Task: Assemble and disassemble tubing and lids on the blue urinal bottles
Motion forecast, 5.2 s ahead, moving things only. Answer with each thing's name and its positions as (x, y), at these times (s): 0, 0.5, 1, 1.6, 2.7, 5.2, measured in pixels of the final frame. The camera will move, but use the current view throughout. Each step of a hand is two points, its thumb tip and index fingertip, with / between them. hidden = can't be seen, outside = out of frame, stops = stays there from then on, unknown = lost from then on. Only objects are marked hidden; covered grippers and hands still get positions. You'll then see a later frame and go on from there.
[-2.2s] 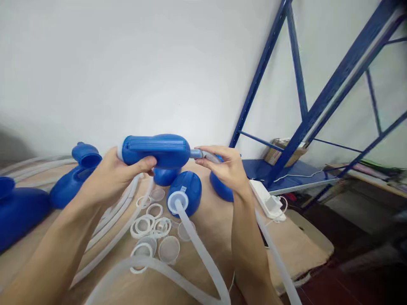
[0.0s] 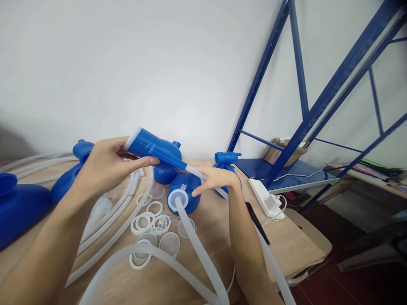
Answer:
blue urinal funnel with handle: (155, 148) (169, 155) (181, 160) (200, 157) (162, 163) (169, 157)
blue urinal bottle: (186, 190) (196, 194) (200, 194) stops
white corrugated hose with cap: (205, 258) (200, 259) (194, 259) (195, 259) (187, 260) (209, 256)
translucent lid with strap: (157, 192) (157, 192) (157, 192) (159, 191) (138, 162) (149, 151)
right hand: (190, 198)/(176, 170) (191, 188)/(187, 175) (181, 178)/(179, 145) (201, 173)/(194, 145) (161, 183)/(148, 164) (174, 167)/(164, 154)

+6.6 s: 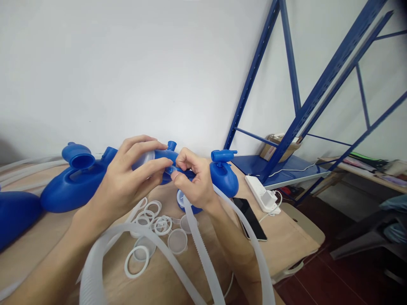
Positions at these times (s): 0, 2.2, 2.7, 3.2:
blue urinal funnel with handle: (165, 159) (178, 166) (183, 164) (184, 162)
blue urinal bottle: (193, 205) hidden (186, 195) (184, 194)
white corrugated hose with cap: (205, 258) hidden (249, 247) (221, 251)
left hand: (159, 166)/(171, 165) (163, 180)/(175, 175) (166, 176)/(179, 174) (176, 181)/(181, 175)

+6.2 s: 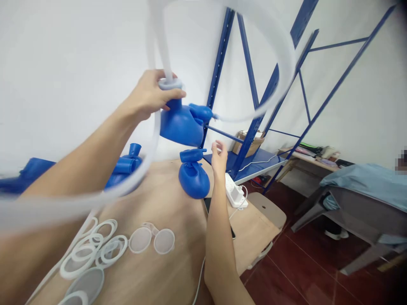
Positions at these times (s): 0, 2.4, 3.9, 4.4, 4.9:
blue urinal funnel with handle: (201, 113) (185, 143) stops
blue urinal bottle: (181, 125) (182, 158) stops
white corrugated hose with cap: (153, 136) (148, 185) stops
blue urinal bottle: (194, 180) (167, 202) (158, 209) (160, 210) (162, 210)
blue urinal funnel with handle: (192, 155) (192, 155) (158, 170) (157, 173) (156, 175)
white plastic ring: hidden hidden (138, 175) (141, 179) (143, 182)
small white plastic ring: (105, 230) (105, 230) (105, 230) (105, 230) (115, 208)
left hand: (186, 92)/(178, 85) (99, 242)/(112, 226) (141, 179)/(140, 164) (127, 196)/(133, 180) unknown
right hand: (213, 143)/(214, 141) (164, 187)/(170, 183) (154, 172)/(163, 159) unknown

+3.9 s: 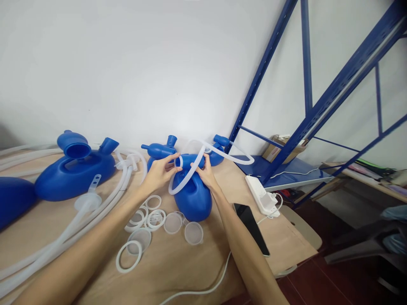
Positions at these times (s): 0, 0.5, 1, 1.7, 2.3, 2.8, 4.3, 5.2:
blue urinal bottle: (193, 196) (196, 196) (200, 197) (203, 195) (200, 194) (196, 195) (207, 197) (196, 191)
blue urinal funnel with handle: (191, 162) (189, 164) (188, 166) (193, 172) (195, 172) (196, 175) (198, 185) (200, 165)
white plastic ring: (180, 163) (180, 166) (181, 170) (190, 179) (195, 181) (196, 185) (197, 200) hidden
small white plastic ring: (153, 202) (153, 202) (162, 186) (174, 165) (172, 171) hidden (170, 170) hidden
translucent lid with strap: (173, 223) (173, 223) (173, 223) (173, 223) (173, 223) (173, 223) (176, 212) (186, 167)
left hand: (184, 166)/(181, 154) (169, 179)/(173, 167) unknown

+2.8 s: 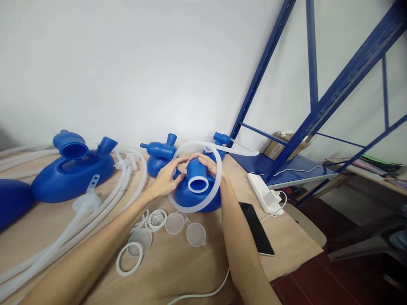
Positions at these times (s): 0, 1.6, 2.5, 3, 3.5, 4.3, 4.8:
blue urinal bottle: (197, 196) (209, 197) (196, 192) stops
blue urinal funnel with handle: (197, 174) (200, 184) (202, 164) (185, 155) (178, 157) (175, 159) (178, 166)
white plastic ring: (198, 184) (199, 200) hidden hidden hidden hidden hidden
translucent lid with strap: (174, 223) (177, 212) (187, 166) (164, 155) (160, 153) (169, 150) (174, 148)
left hand: (184, 174)/(188, 159) (168, 227)/(179, 210) (181, 177)/(174, 172) (180, 157)/(171, 142) (175, 154)/(167, 134) (173, 152)/(180, 139) (168, 149)/(178, 141)
right hand: (196, 157)/(190, 160) (205, 165)/(199, 166) unknown

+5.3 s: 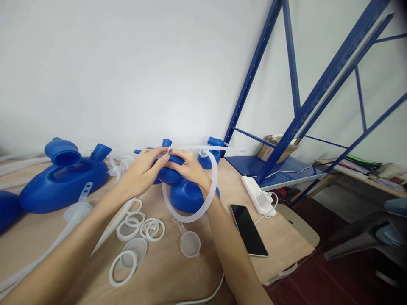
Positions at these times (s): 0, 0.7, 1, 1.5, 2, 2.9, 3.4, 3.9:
translucent lid with strap: (162, 156) (152, 160) (152, 161) (151, 162) hidden hidden hidden hidden
left hand: (168, 154)/(172, 151) (164, 156)/(170, 156) (162, 157)/(168, 157) (167, 156)/(168, 155) (165, 156)/(170, 156) (164, 159)/(170, 160) (166, 161)/(171, 164) (167, 164)/(177, 165)
right hand: (163, 162)/(162, 158) (165, 161)/(171, 155) (168, 156)/(175, 154) (170, 160)/(177, 159) (172, 161)/(180, 160) (171, 159)/(184, 161) (167, 162)/(183, 161) (167, 164)/(183, 163)

